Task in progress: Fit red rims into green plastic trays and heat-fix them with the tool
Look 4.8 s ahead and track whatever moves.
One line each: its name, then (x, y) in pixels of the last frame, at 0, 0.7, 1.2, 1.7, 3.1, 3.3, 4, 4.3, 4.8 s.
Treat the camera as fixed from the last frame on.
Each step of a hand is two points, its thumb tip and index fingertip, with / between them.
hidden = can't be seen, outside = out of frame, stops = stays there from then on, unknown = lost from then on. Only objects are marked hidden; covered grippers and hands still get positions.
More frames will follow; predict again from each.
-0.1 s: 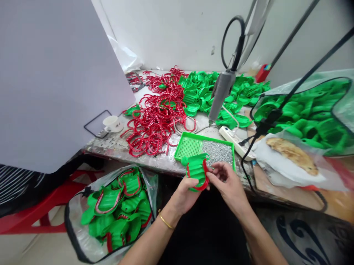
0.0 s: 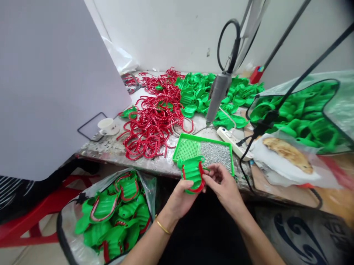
green plastic tray with red rim: (192, 174) (184, 180) (180, 178) stops
gray corded electric tool: (218, 97) (209, 94) (186, 104) (183, 113) (184, 126) (187, 134) (189, 143) (189, 148) (187, 118)
left hand: (194, 181)/(204, 172) (180, 182)/(194, 177) (175, 179)/(191, 175) (174, 179)/(192, 174) stops
right hand: (204, 175)/(207, 170) (202, 108)/(208, 103) (181, 112)/(184, 112) (179, 118)/(181, 118) (183, 131)/(186, 130) (186, 143)/(189, 140) (186, 149)/(190, 149) (187, 151)/(191, 153) (183, 128)/(186, 126)

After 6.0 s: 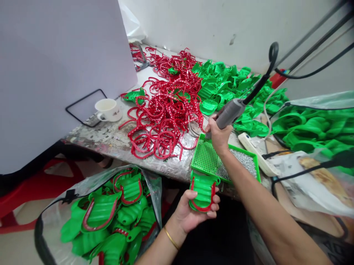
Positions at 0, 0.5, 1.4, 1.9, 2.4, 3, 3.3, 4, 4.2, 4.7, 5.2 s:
gray corded electric tool: (227, 116) (287, 167) (280, 213) (275, 185) (228, 115) (225, 118) (226, 118) (232, 116) (247, 118) (239, 155) (234, 160)
left hand: (197, 194)/(218, 190) (199, 193)/(216, 190) (199, 193)/(211, 189) (197, 192)/(213, 189) (196, 194)/(217, 191) (195, 194)/(217, 191) (195, 194)/(217, 191) (195, 194)/(217, 191) (195, 194)/(217, 191) (197, 195)/(210, 192) (196, 195)/(209, 191)
right hand: (210, 118)/(210, 118) (231, 166)/(234, 164) (222, 200)/(226, 202) (229, 183)/(231, 178) (209, 118)/(209, 119) (208, 119)/(209, 119) (208, 120)/(209, 120) (211, 117)/(212, 118) (216, 122)/(218, 122) (202, 158)/(205, 155) (201, 161)/(205, 160)

